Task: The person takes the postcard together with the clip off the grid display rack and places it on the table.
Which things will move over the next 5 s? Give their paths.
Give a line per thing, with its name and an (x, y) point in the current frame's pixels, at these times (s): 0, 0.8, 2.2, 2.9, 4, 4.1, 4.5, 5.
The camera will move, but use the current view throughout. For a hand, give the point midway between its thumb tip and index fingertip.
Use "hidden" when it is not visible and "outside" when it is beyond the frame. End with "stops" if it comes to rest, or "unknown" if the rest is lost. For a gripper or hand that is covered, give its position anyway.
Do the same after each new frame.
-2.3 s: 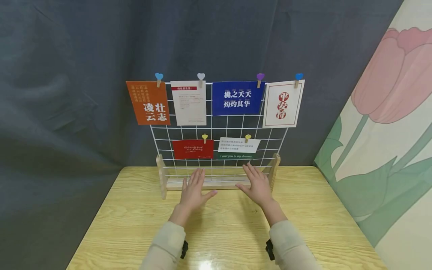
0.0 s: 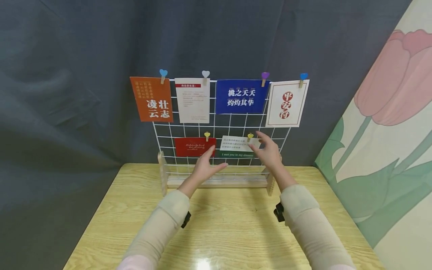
white and green postcard: (239, 147) (239, 147) (239, 147) (239, 148) (238, 151) (238, 151) (236, 155) (233, 160)
left hand: (226, 154) (226, 147) (228, 144) (228, 145) (227, 146) (227, 146) (225, 149) (221, 155)
right hand: (258, 138) (255, 135) (255, 134) (254, 134) (254, 132) (253, 132) (251, 133) (249, 136)

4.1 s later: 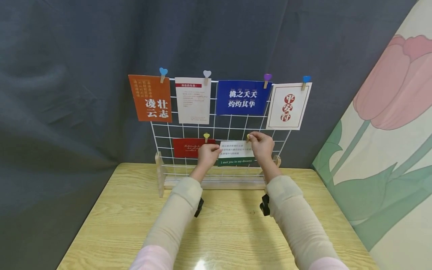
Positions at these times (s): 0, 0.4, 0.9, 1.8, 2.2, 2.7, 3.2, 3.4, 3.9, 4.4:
white and green postcard: (238, 153) (235, 156) (232, 162) (228, 172) (225, 175) (223, 179) (219, 183) (217, 184) (211, 188) (206, 193)
yellow heart clip: (248, 138) (246, 138) (243, 141) (241, 149) (240, 153) (243, 159) (244, 167) (244, 170) (245, 180) (248, 192)
left hand: (226, 148) (225, 151) (220, 157) (216, 167) (213, 170) (210, 175) (206, 180) (204, 181) (198, 184) (193, 191)
right hand: (254, 134) (251, 135) (249, 138) (247, 146) (247, 149) (249, 157) (250, 165) (251, 167) (251, 178) (253, 188)

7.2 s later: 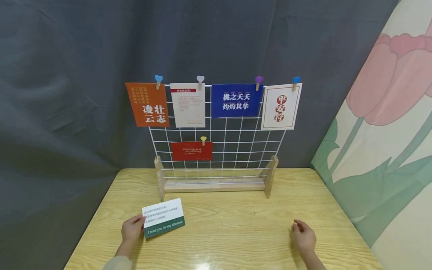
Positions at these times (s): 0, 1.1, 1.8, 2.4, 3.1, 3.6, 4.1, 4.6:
white and green postcard: (163, 218) (144, 225) (138, 224) (137, 222) (136, 218) stops
yellow heart clip: (294, 227) (308, 237) (315, 243) (315, 243) (314, 242) stops
left hand: (148, 218) (126, 225) (121, 224) (119, 221) (118, 218) (117, 217) unknown
right hand: (300, 224) (316, 233) (325, 240) (325, 240) (325, 240) (325, 240) (326, 240) (326, 236)

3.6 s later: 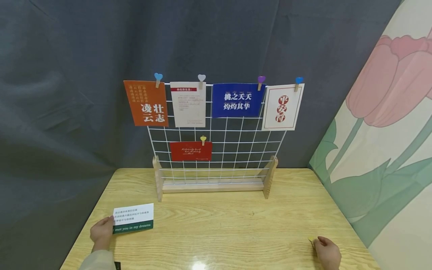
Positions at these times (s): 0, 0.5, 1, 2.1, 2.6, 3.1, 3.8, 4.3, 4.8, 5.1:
right hand: (323, 240) (325, 240) (325, 237) (326, 220) (328, 210) (325, 199) (325, 183) (325, 171) (328, 167) (329, 164)

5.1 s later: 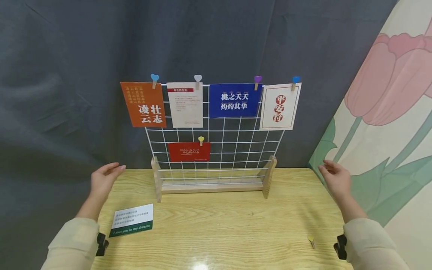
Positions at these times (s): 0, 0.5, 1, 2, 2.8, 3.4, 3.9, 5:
left hand: (126, 166) (127, 161) (132, 158) (143, 146) (149, 139) (156, 135) (166, 131) (179, 125)
right hand: (327, 163) (327, 161) (324, 156) (318, 145) (315, 141) (311, 136) (306, 133) (294, 124)

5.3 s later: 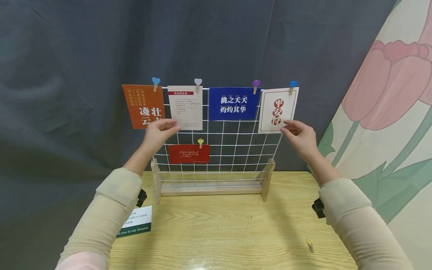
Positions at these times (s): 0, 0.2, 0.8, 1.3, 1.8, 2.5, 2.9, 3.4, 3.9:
left hand: (183, 124) (187, 123) (193, 121) (198, 120) (203, 119) (211, 113) (214, 111) (217, 107) (217, 106)
right hand: (288, 125) (286, 122) (283, 114) (278, 106) (273, 99) (271, 88) (268, 84) (264, 81) (260, 80)

